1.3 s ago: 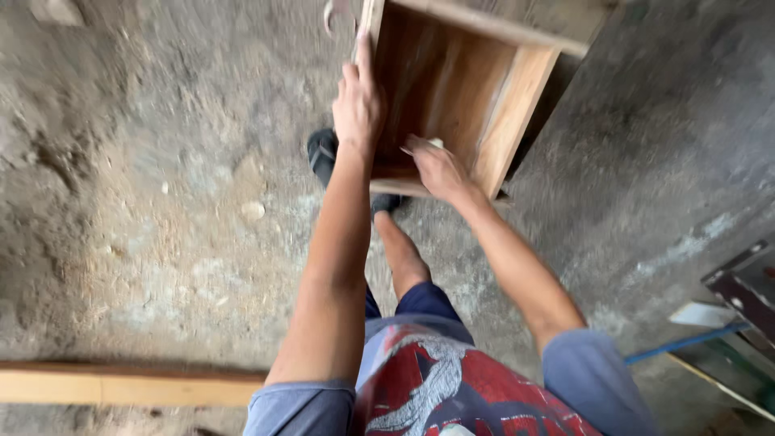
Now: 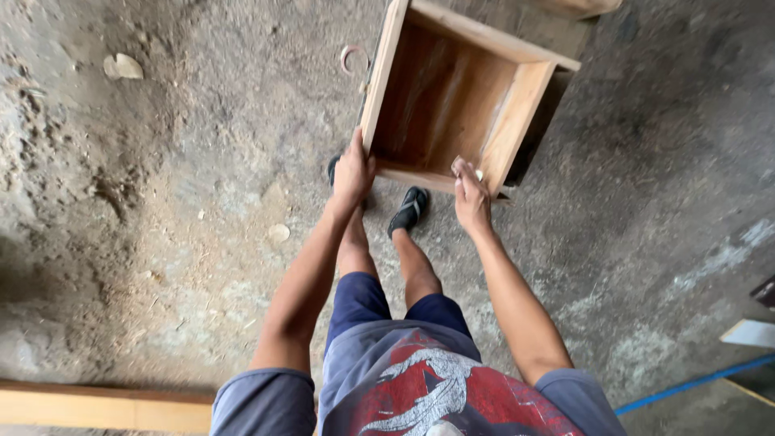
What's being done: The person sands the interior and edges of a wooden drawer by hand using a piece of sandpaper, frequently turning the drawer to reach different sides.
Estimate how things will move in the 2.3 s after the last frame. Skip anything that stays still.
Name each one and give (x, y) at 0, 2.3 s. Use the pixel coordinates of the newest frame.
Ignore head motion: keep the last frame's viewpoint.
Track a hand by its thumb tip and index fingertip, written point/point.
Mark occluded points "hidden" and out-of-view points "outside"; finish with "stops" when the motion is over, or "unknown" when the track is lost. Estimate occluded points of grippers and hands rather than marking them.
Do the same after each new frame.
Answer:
wooden drawer: (455, 99) (445, 65)
left hand: (371, 155)/(355, 128) (373, 38)/(373, 36)
right hand: (458, 181)/(457, 163) (378, 87)/(380, 79)

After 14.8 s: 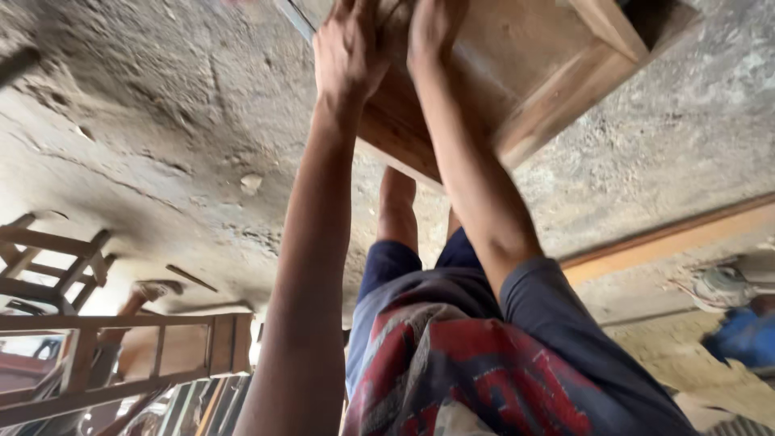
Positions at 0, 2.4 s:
wooden drawer: (496, 67) (461, 73)
left hand: (389, 0)/outside (392, 0)/(370, 13)

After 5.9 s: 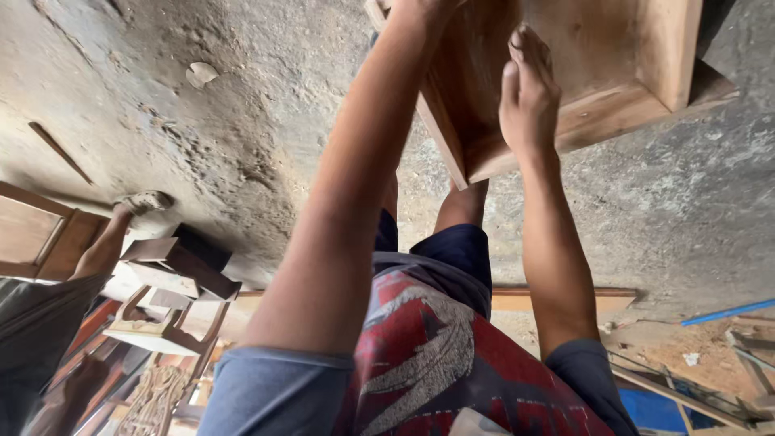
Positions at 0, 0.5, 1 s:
wooden drawer: hidden (501, 76) (435, 67)
small piece of sandpaper: hidden (566, 100) (461, 117)
right hand: (515, 72)/(513, 49) (545, 117)/(546, 98) (439, 131)/(441, 118)

